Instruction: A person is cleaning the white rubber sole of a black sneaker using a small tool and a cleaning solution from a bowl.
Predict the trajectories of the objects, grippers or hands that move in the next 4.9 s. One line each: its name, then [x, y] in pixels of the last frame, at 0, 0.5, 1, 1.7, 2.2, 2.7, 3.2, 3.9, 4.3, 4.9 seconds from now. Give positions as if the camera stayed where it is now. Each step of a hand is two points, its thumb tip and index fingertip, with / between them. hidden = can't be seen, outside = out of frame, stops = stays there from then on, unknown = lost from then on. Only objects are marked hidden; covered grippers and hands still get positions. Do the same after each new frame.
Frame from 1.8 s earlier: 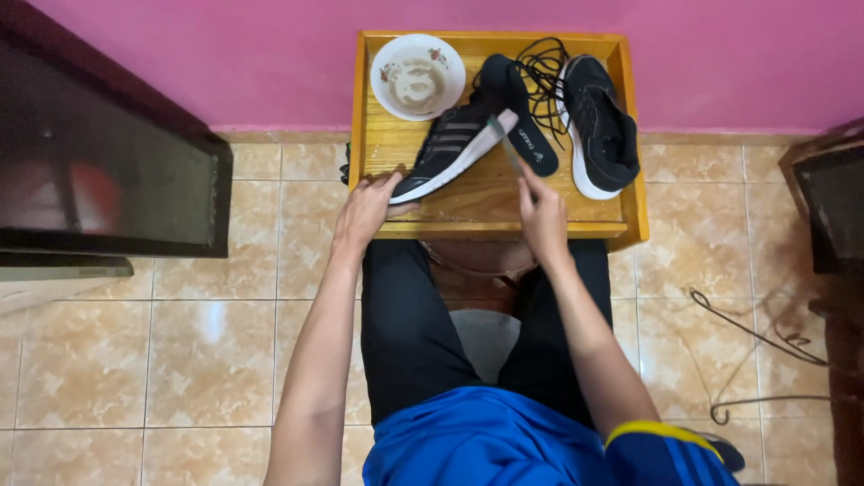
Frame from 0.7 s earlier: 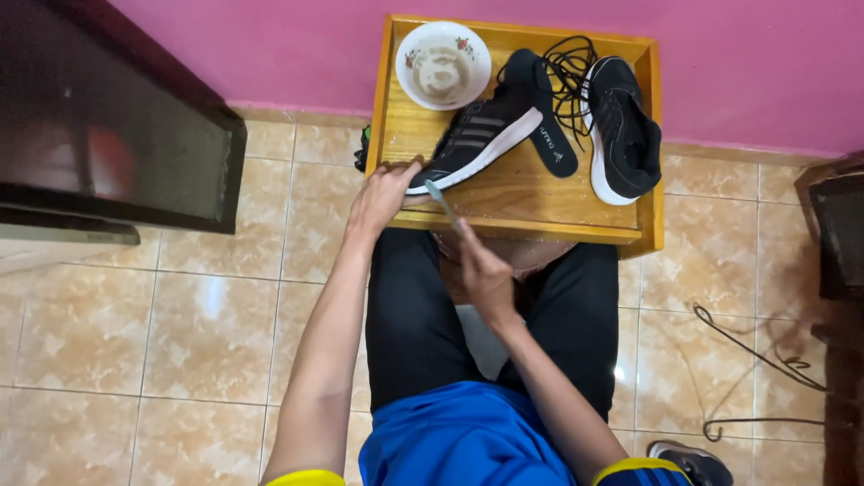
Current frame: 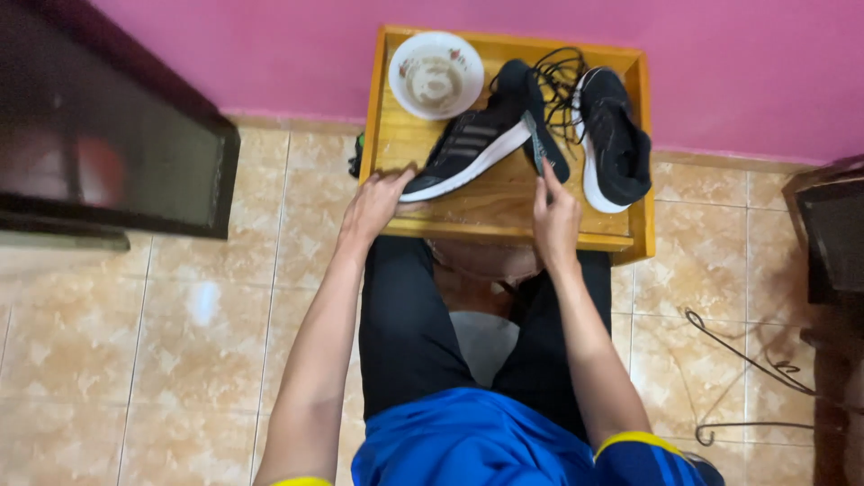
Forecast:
teal toothbrush: [537, 143] [470, 196] [444, 214] [496, 173] [433, 214] [542, 140] [465, 193] [532, 146] [518, 160] [424, 220]
right hand: [542, 186]/[543, 160] [481, 245]/[483, 215] [458, 254]/[457, 227] [507, 217]/[504, 187] [453, 258]/[452, 231] [552, 174]/[548, 152] [480, 244]/[479, 214] [542, 184]/[537, 164] [527, 204]/[525, 179] [443, 259]/[439, 233]

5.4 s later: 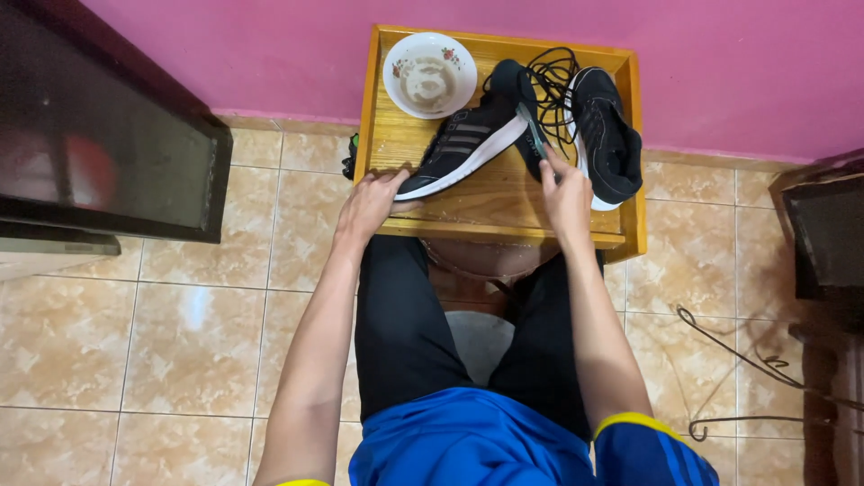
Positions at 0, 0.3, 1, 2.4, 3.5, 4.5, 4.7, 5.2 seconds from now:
teal toothbrush: [535, 135] [498, 160] [515, 155] [519, 148] [498, 163] [477, 176] [435, 205] [539, 136]
right hand: [543, 163]/[541, 145] [506, 203]/[503, 182] [526, 196]/[526, 178] [523, 191]/[524, 168] [503, 205]/[502, 180] [488, 224]/[488, 195] [452, 248]/[450, 221] [541, 173]/[540, 151]

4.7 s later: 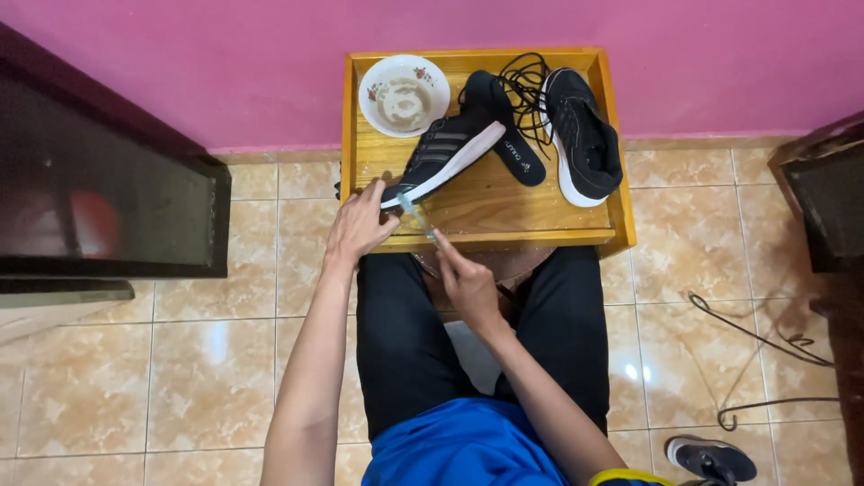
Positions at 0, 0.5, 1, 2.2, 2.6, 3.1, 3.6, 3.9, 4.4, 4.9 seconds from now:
teal toothbrush: [420, 220] [513, 143] [406, 227] [472, 179] [509, 142] [436, 204] [484, 161] [424, 212] [502, 143] [440, 187]
right hand: [441, 260]/[435, 234] [520, 179]/[517, 158] [430, 266]/[423, 240] [489, 224]/[483, 198] [517, 178]/[514, 157] [461, 242]/[456, 220] [494, 198]/[490, 179] [452, 251]/[442, 227] [513, 180]/[510, 159] [465, 227]/[457, 204]

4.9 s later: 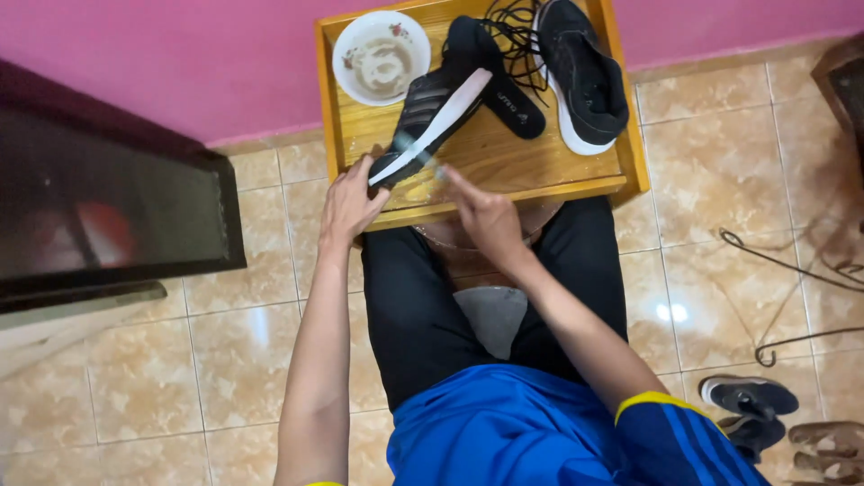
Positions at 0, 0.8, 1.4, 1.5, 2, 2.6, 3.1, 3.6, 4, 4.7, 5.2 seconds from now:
teal toothbrush: [424, 158] [409, 188] [461, 135] [434, 166] [490, 102] [403, 200] [499, 92] [398, 195] [490, 102] [419, 175] [467, 127]
right hand: [454, 197]/[444, 174] [443, 223]/[430, 200] [483, 178]/[473, 155] [464, 211]/[452, 184] [503, 140]/[497, 119] [433, 234]/[418, 212] [518, 117]/[516, 107] [429, 234]/[418, 210] [501, 143]/[499, 121] [448, 214]/[437, 190] [487, 173]/[478, 146]

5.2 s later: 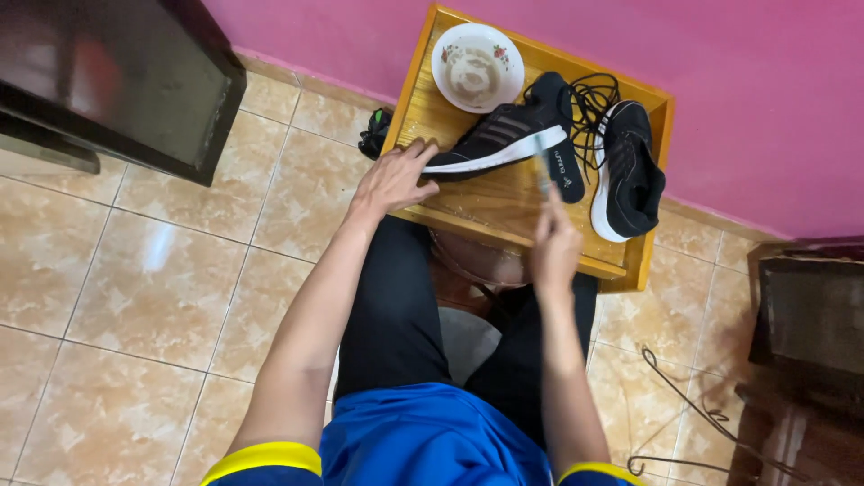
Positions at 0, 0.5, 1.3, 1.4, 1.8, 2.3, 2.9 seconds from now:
teal toothbrush: [544, 163] [529, 174] [503, 179] [550, 166] [530, 172] [575, 157] [501, 187]
right hand: [542, 212]/[545, 184] [532, 220]/[533, 197] [509, 228]/[510, 201] [546, 211]/[547, 190] [529, 217]/[533, 189] [570, 197]/[573, 172] [504, 235]/[508, 209]

